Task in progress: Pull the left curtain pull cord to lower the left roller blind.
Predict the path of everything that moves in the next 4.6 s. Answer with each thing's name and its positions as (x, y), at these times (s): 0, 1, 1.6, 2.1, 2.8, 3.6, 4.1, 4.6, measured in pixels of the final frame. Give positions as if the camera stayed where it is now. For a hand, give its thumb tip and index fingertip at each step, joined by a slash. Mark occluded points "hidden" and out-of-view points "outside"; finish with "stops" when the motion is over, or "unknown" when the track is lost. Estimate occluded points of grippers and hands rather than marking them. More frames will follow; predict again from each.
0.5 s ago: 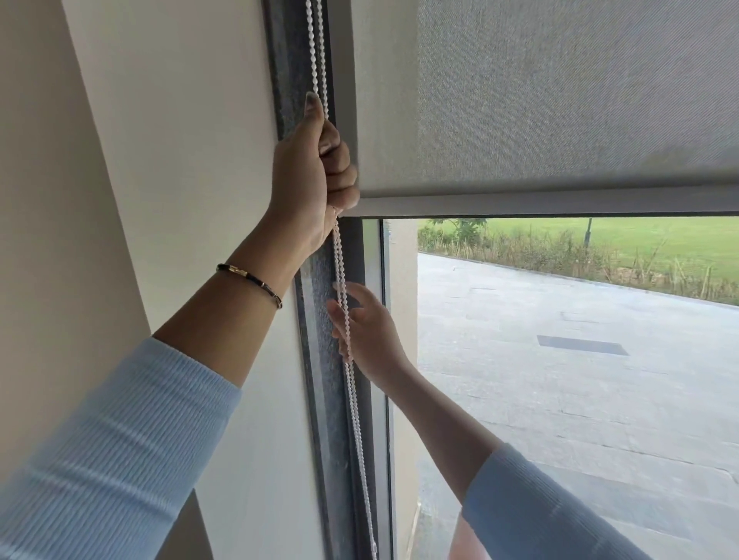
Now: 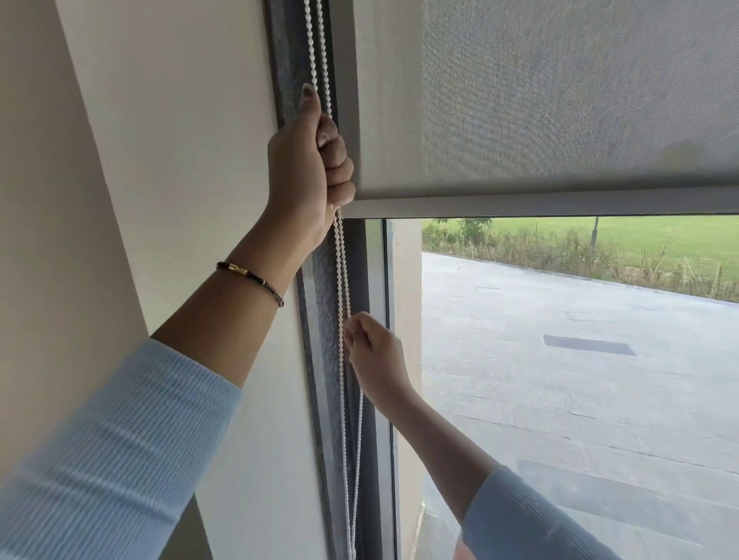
white beaded pull cord: (342, 266) (354, 265) (355, 267) (356, 269) (357, 271) stops
left hand: (314, 97)/(318, 147) (326, 92)/(328, 142) (338, 85)/(343, 135) (334, 71)/(331, 128) (320, 89)/(324, 147) (319, 97)/(319, 156) (324, 108)/(326, 169) (326, 106)/(326, 167)
right hand: (362, 338)/(350, 346) (364, 324)/(357, 340) (368, 335)/(363, 348) (358, 339)/(354, 351) (367, 318)/(359, 335) (367, 303)/(359, 316) (370, 301)/(360, 312) (368, 307)/(355, 314)

